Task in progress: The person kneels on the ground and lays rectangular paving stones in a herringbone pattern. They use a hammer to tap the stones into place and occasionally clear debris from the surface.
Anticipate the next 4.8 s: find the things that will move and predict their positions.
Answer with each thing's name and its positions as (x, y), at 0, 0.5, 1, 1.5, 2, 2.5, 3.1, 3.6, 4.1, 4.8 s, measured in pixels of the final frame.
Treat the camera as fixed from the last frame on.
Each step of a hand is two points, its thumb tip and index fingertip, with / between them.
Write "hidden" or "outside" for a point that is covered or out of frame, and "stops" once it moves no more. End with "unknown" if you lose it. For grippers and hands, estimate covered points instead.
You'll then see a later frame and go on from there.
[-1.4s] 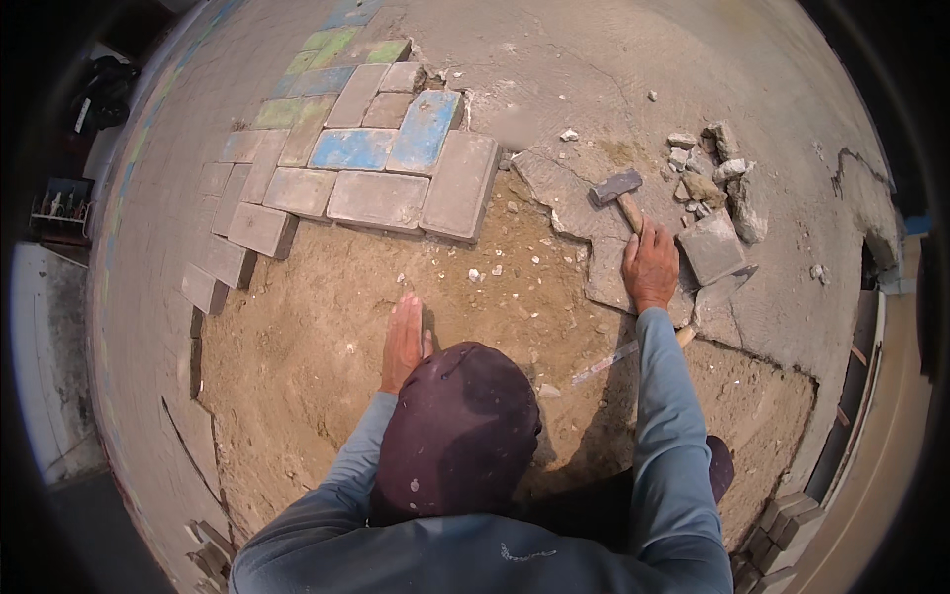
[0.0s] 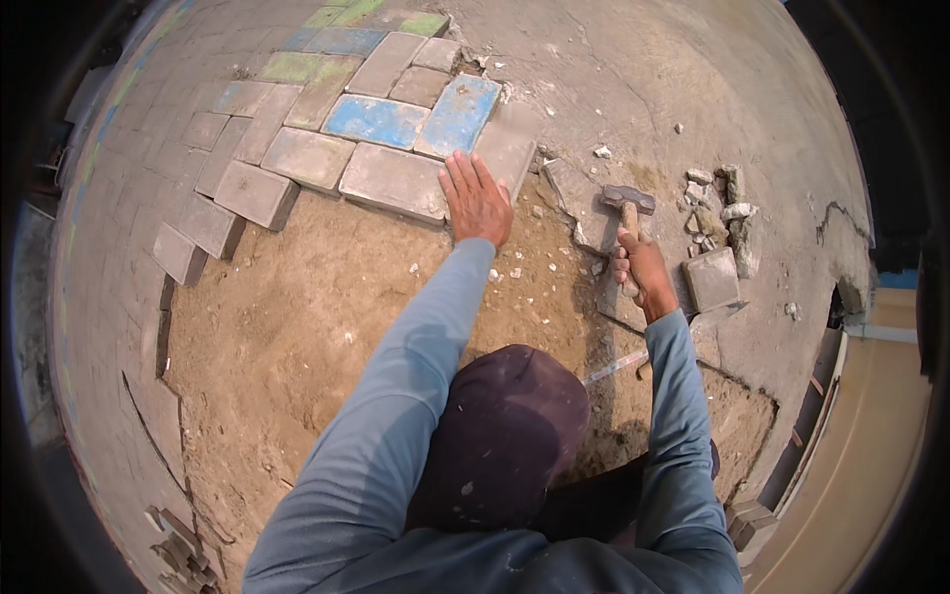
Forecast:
small sledgehammer with wooden handle: (629, 220) (552, 146) (542, 130) (530, 139) (566, 197) (544, 244) (542, 240) (385, 228) (331, 215) (277, 247)
right hand: (619, 230)/(622, 236) (567, 181)/(576, 171) (560, 171)/(568, 160) (558, 169)/(560, 157) (567, 235)/(569, 231) (540, 260)/(543, 272) (538, 247)/(543, 255) (409, 257)/(414, 229) (353, 225)/(349, 211) (294, 259)/(292, 246)

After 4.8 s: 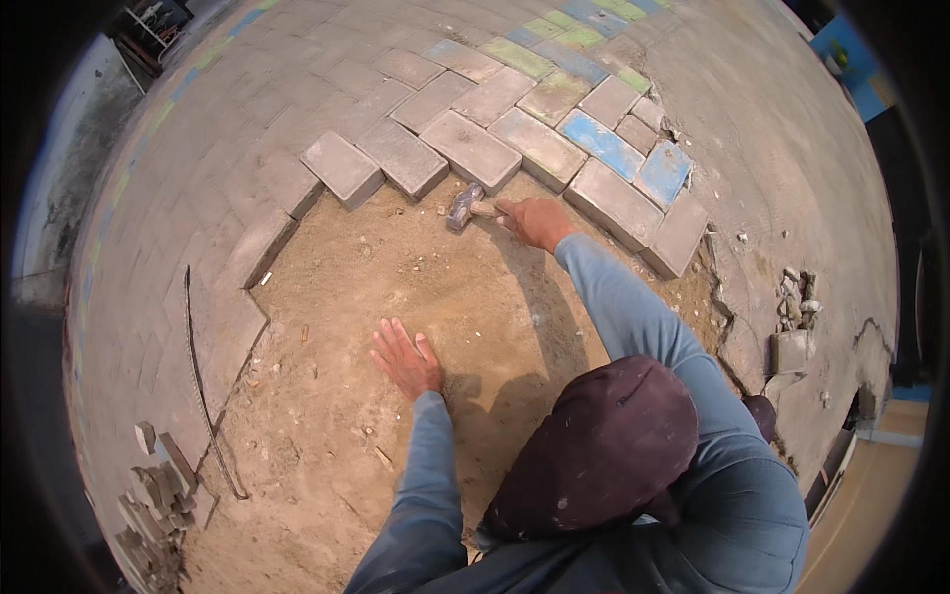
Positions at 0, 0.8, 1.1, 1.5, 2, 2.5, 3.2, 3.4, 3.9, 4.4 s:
small sledgehammer with wooden handle: (481, 209) (421, 241) (413, 219) (390, 237) (533, 290) (752, 413) (720, 425) (719, 422) (722, 434) (725, 431)
left hand: (418, 337)/(392, 322) (420, 339)/(394, 324) (420, 338)/(395, 320) (419, 339)/(394, 321) (416, 338)/(391, 321) (430, 252)/(405, 234) (474, 224)/(453, 194) (476, 227)/(448, 203) (632, 311)/(626, 273) (665, 380)/(681, 353)
right hand: (497, 228)/(496, 215) (450, 259)/(449, 243) (433, 232)/(428, 220) (421, 239)/(418, 226) (567, 307)/(575, 298) (738, 437)/(732, 438) (717, 456)/(712, 458) (713, 454)/(706, 456) (715, 460)/(707, 461) (719, 461)/(711, 459)

